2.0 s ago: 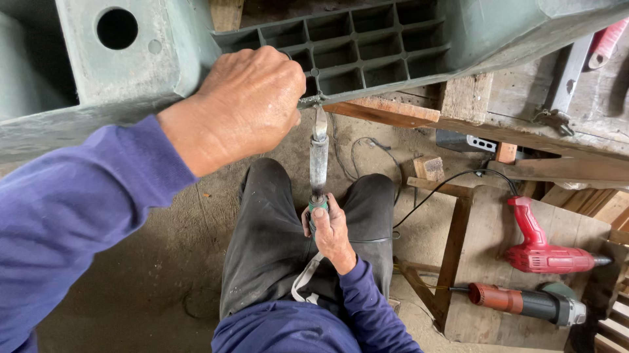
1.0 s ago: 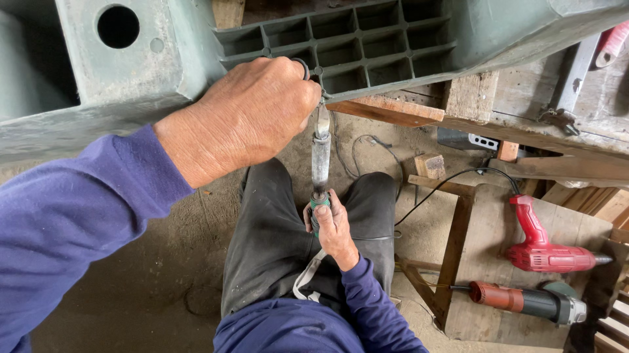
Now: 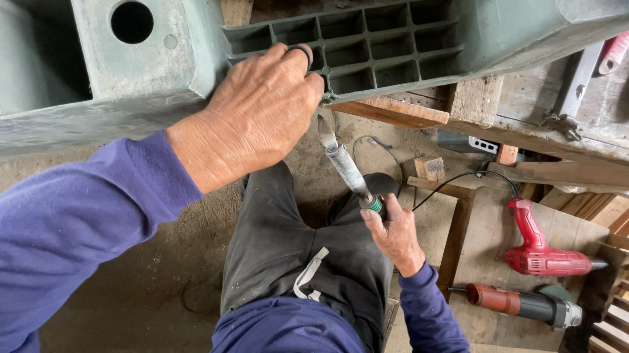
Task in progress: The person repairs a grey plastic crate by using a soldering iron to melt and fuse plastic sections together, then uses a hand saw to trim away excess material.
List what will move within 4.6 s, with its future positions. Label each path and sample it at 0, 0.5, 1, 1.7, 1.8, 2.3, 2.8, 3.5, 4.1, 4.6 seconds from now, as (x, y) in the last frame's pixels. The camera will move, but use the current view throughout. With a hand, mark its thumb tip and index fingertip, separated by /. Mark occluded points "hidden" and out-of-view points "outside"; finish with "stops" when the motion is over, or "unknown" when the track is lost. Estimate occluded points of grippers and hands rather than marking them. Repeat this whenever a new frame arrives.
soldering iron with green handle: (352, 176) (361, 165) (377, 157) (389, 156) (388, 156) (390, 156) (388, 165) (386, 161) (390, 158) (394, 153)
black-handled scissors: (303, 57) (308, 61) (308, 67) (310, 69) (310, 67) (312, 67) (312, 67) (302, 72) stops
left hand: (305, 99)/(296, 93) (300, 101)/(292, 106) (300, 106)/(294, 105) (301, 106)/(294, 108) (301, 105)/(293, 106) (304, 102)/(297, 105) (303, 105)/(293, 106) (300, 105)/(305, 98) (297, 107)/(302, 101) (292, 111)/(301, 102)
right hand: (363, 210)/(376, 206) (375, 199)/(392, 194) (402, 186)/(423, 180) (415, 186)/(442, 175) (415, 184)/(443, 177) (414, 185)/(444, 178) (416, 197)/(443, 195) (412, 194)/(435, 183) (416, 186)/(441, 181) (423, 179)/(449, 168)

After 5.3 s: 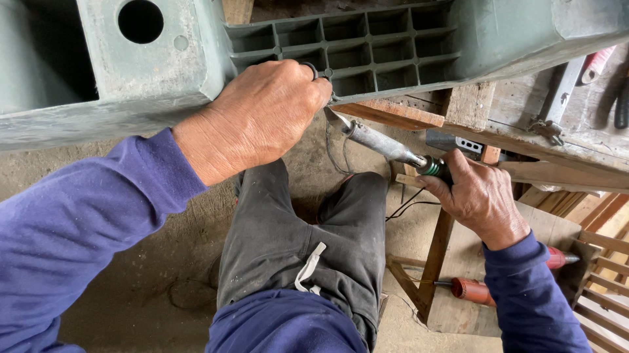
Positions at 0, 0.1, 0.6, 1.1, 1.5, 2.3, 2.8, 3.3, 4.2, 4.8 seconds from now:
soldering iron with green handle: (394, 149) (394, 148) (393, 152) (390, 152) (389, 152) (330, 177) (323, 172) (312, 170) (304, 169) (308, 175)
left hand: (296, 106)/(307, 97) (295, 107)/(308, 98) (300, 108)/(309, 99) (299, 106)/(311, 95) (299, 103)/(311, 95) (298, 93)/(292, 81) (299, 92)/(294, 88) (294, 96)/(292, 86) (296, 100)/(295, 86) (294, 91)/(298, 87)
right hand: (422, 177)/(450, 170) (422, 175)/(450, 170) (420, 180)/(447, 176) (417, 184)/(447, 177) (415, 184)/(445, 179) (344, 212)/(358, 202) (331, 205)/(344, 201) (318, 202)/(329, 198) (308, 204)/(314, 205) (316, 208)/(321, 212)

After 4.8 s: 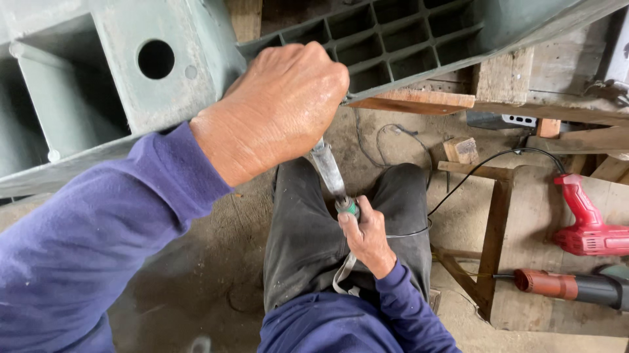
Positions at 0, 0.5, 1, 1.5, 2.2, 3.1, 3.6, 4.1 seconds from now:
left hand: (309, 100)/(312, 95) (309, 101)/(309, 94) (315, 100)/(313, 93) (308, 101)/(310, 93) (310, 110)/(311, 97) (314, 114)/(316, 104) (327, 111)/(328, 104) (332, 114)/(329, 107)
right hand: (343, 211)/(348, 214) (346, 216)/(349, 222) (345, 219)/(348, 223) (345, 212)/(354, 212) (338, 204)/(344, 204) (336, 203)/(339, 205) stops

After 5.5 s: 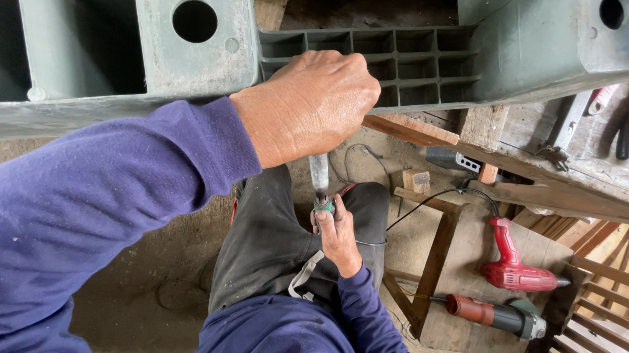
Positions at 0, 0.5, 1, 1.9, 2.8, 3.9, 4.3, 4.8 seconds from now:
soldering iron with green handle: (319, 176) (327, 181) (327, 177) (329, 172) (330, 172) (348, 180) (350, 174) (365, 170)
left hand: (341, 116)/(342, 106) (340, 117)/(341, 106) (338, 120)/(338, 112) (334, 119)/(332, 110) (337, 121)/(336, 108) (329, 121)/(330, 105) (332, 123)/(328, 108) (330, 105)/(334, 100)
right hand: (321, 210)/(318, 209) (327, 214)/(332, 217) (328, 211)/(332, 214) (333, 204)/(341, 201) (333, 203)/(342, 200) (354, 209)/(366, 200) (358, 203)/(372, 196) (378, 200)/(400, 187)

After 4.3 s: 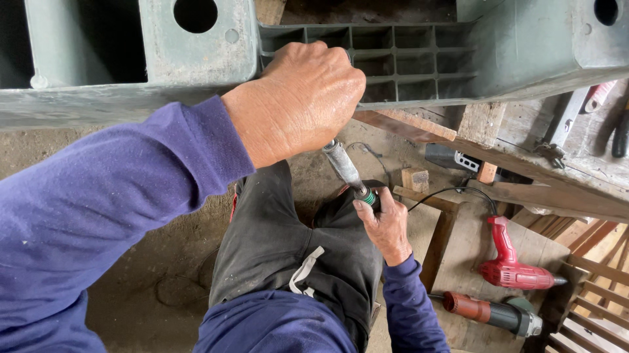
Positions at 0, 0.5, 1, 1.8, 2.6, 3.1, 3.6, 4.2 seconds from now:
soldering iron with green handle: (347, 171) (362, 166) (369, 164) (373, 164) (373, 163) (374, 173) (374, 167) (376, 166)
left hand: (330, 116)/(326, 101) (328, 98)/(333, 94) (320, 100)/(324, 94) (325, 99)/(329, 90) stops
right hand: (355, 199)/(370, 192) (375, 196)/(397, 183) (384, 195)/(411, 189) (390, 194)/(417, 187) (391, 194)/(417, 188) (388, 203)/(410, 190) (388, 198)/(411, 193) (391, 197)/(417, 192)

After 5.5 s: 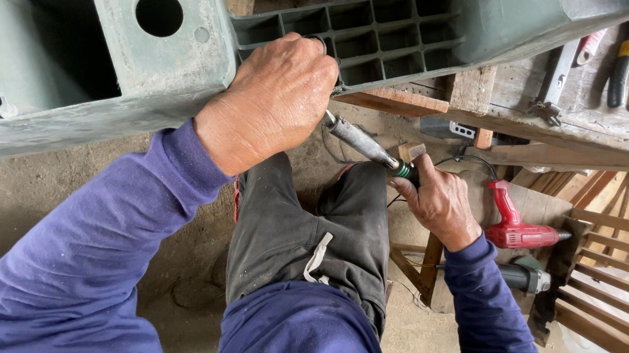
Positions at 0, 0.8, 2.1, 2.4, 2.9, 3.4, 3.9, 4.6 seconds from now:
right hand: (389, 179)/(416, 167) (390, 191)/(409, 180) (392, 183)/(411, 168) (392, 184)/(413, 168) (394, 186)/(417, 173) (394, 187)/(420, 175) (390, 187)/(412, 180) (387, 190)/(403, 179)

